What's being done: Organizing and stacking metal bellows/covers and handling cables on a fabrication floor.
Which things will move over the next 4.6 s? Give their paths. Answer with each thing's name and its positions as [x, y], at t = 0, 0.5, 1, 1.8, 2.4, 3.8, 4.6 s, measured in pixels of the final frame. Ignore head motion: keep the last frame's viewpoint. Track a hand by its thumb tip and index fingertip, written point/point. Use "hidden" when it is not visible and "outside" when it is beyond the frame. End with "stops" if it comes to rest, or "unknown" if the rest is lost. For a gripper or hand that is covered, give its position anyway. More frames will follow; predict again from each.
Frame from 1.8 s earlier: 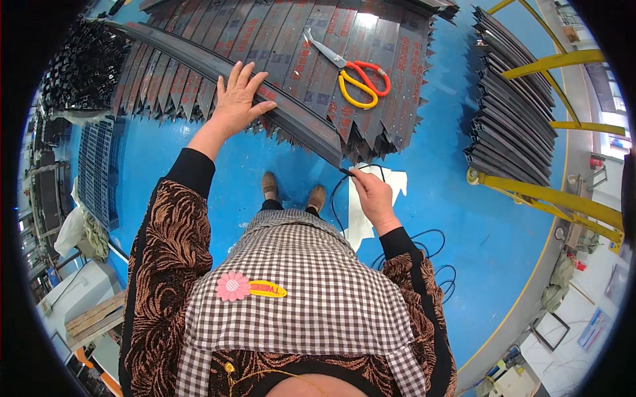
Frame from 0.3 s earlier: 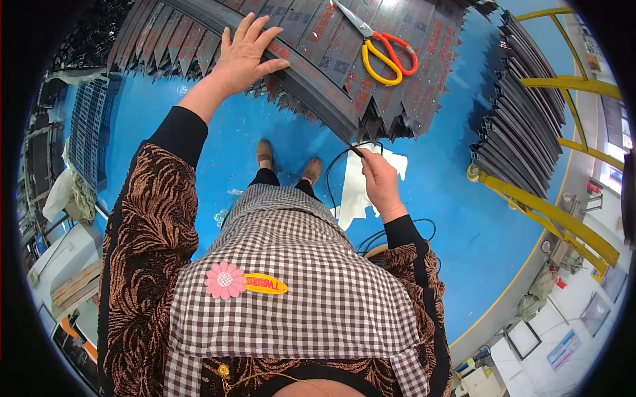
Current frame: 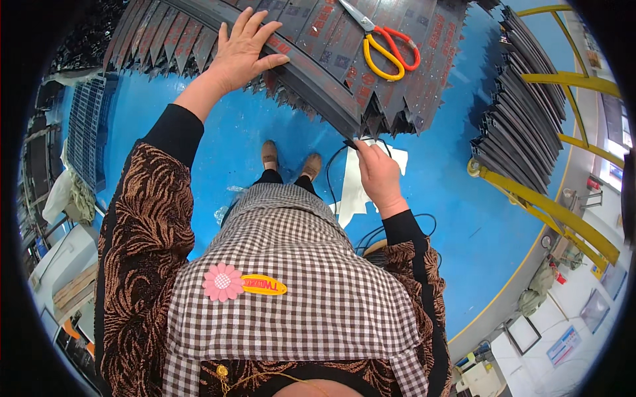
scissors with red and yellow handles: [371, 29] [371, 29] [371, 29] [430, 149] [304, 210] [310, 180] [396, 52]
long gray metal profile with red lettering: [254, 44] [245, 32] stops
black rubber sealing strip: [352, 145] [392, 155] [300, 133] [264, 130] [277, 156] [271, 128] [261, 128]
left hand: [282, 58]/[277, 24] [306, 88]/[302, 57] [295, 124]/[314, 125] [261, 139]/[270, 145] [272, 165]/[282, 171] [268, 140]/[280, 148] [263, 140]/[277, 148]
right hand: [361, 157]/[357, 144] [391, 164]/[378, 157] [324, 140]/[322, 134] [389, 159]/[410, 129] [295, 229]/[302, 196] [310, 207]/[306, 170] [394, 81]/[402, 63]

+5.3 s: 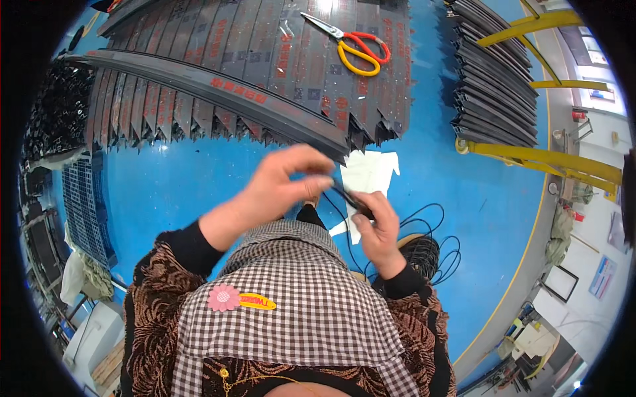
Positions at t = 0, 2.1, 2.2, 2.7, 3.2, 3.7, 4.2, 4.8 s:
black rubber sealing strip: [355, 202] [339, 159] [339, 160] [352, 167] [349, 167] stops
left hand: [315, 177]/[323, 162] [263, 106]/[252, 74] [263, 106]/[251, 74] [265, 105]/[255, 73] [266, 105]/[255, 72] [267, 103]/[258, 74] [266, 101]/[258, 74] [257, 102]/[252, 74]
right hand: [355, 213]/[351, 192] [347, 168]/[344, 158] [347, 167]/[343, 157] [362, 177]/[358, 167] [361, 175]/[355, 164] stops

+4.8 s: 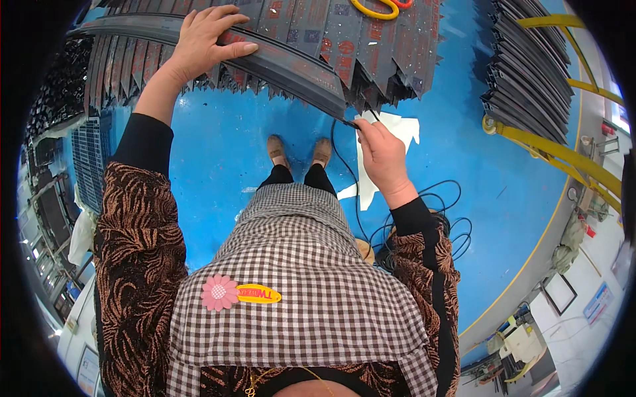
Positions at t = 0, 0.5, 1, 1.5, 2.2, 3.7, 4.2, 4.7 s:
scissors with red and yellow handles: [375, 5] [375, 5] [375, 5] [375, 5] [370, 108] [333, 136] [363, 130] outside
long gray metal profile with red lettering: [213, 40] [207, 41] [193, 36] stops
black rubber sealing strip: [352, 125] [359, 123] [348, 195] [302, 152] [193, 133] [192, 157] [232, 148] [191, 93]
left hand: [246, 48]/[243, 19] [242, 52]/[243, 21] [284, 173]/[293, 151] [297, 166]/[308, 172] [181, 151]/[201, 147] [190, 175]/[198, 153] [222, 164]/[235, 144] [198, 114]/[212, 93]
right hand: [362, 136]/[357, 121] [367, 134]/[365, 120] [351, 193]/[355, 183] [384, 30]/[388, 6] [338, 158]/[337, 105] [355, 144]/[314, 110] [381, 134]/[363, 114] [307, 6]/outside

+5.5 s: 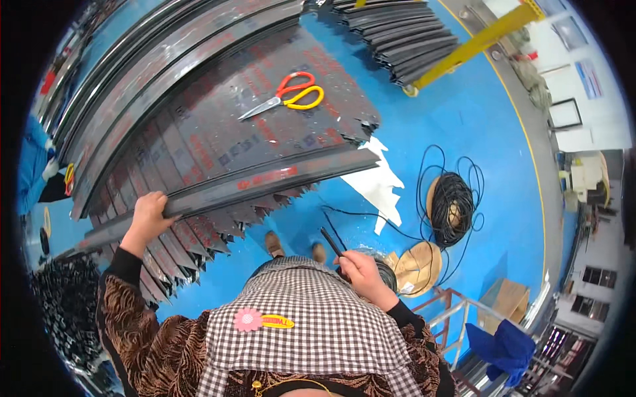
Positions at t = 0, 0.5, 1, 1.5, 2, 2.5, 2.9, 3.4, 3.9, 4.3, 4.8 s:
long gray metal profile with red lettering: [204, 197] [175, 246] [135, 371] [162, 304] [177, 253] [205, 250] [210, 248] [207, 248] [194, 248] [197, 248] [202, 247]
black rubber sealing strip: [333, 244] [345, 259] [344, 292] [342, 226] [324, 235] [342, 228] [330, 227] [322, 225] [335, 221] [334, 222] [321, 224]
right hand: [343, 261]/[338, 262] [356, 272]/[350, 273] [360, 297]/[364, 284] [314, 253]/[302, 243] [283, 247]/[278, 234] [354, 233]/[349, 228] [340, 233]/[338, 234] [332, 227]/[332, 226] [345, 222]/[349, 224] [344, 222]/[347, 225] [336, 226]/[338, 225]

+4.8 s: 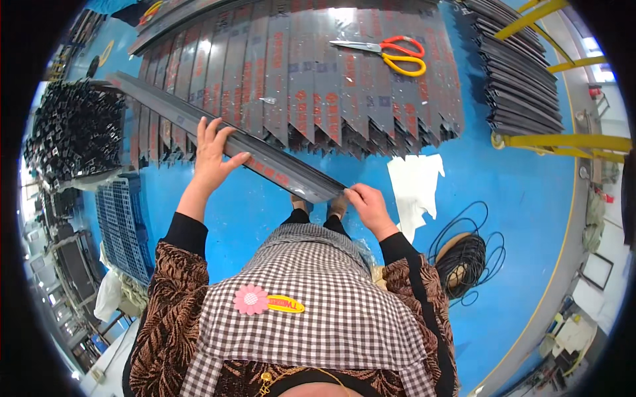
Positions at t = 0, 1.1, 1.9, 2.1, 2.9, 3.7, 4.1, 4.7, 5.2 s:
long gray metal profile with red lettering: [221, 134] [220, 134] [226, 133] [218, 134] [212, 138] [215, 125] [207, 128] [223, 139] [214, 130]
black rubber sealing strip: [344, 189] [347, 192] [348, 189] [358, 195] [353, 193] [359, 192] [358, 199] [354, 196] [361, 197]
left hand: [247, 156]/[233, 131] [247, 154]/[233, 131] [248, 154]/[233, 130] [251, 157]/[237, 131] [254, 158]/[238, 133] [257, 158]/[241, 131] [260, 161]/[240, 134] [248, 157]/[234, 134] [253, 158]/[238, 133]
right hand: [356, 200]/[357, 201] [358, 200]/[358, 203] [355, 195]/[353, 196] [368, 206]/[367, 211] [366, 204]/[366, 206] [364, 200]/[363, 201] [368, 205]/[366, 206] [360, 201]/[359, 201] [370, 204]/[369, 206]

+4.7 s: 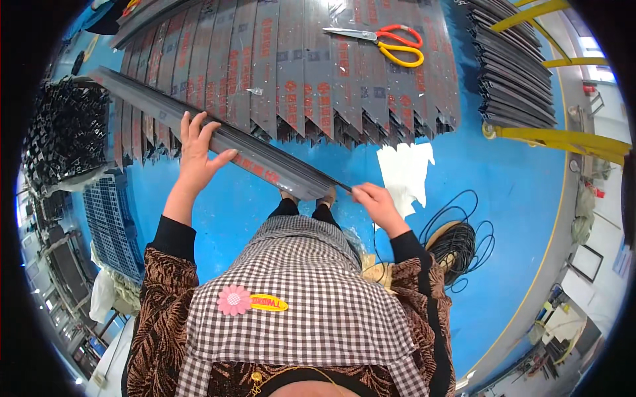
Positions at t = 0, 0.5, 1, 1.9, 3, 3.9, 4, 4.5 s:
scissors with red and yellow handles: [376, 38] [376, 38] [376, 38] [376, 38] [376, 38] [374, 35] [370, 35] [403, 154]
long gray metal profile with red lettering: [206, 131] [196, 122] [184, 117] [179, 113] [181, 122] [218, 136] stops
left hand: [233, 150]/[217, 126] [238, 151]/[222, 125] [246, 151]/[226, 125] [249, 153]/[228, 125] [244, 163]/[223, 134] [303, 215]/[297, 201] [327, 212]/[320, 195] [350, 187]/[358, 190]
right hand: [351, 193]/[349, 193] [361, 196]/[360, 198] [355, 189]/[354, 189] [357, 190]/[355, 191] [359, 199]/[352, 190] [403, 49]/[389, 31] [402, 48]/[388, 29] [421, 183]/[402, 166]

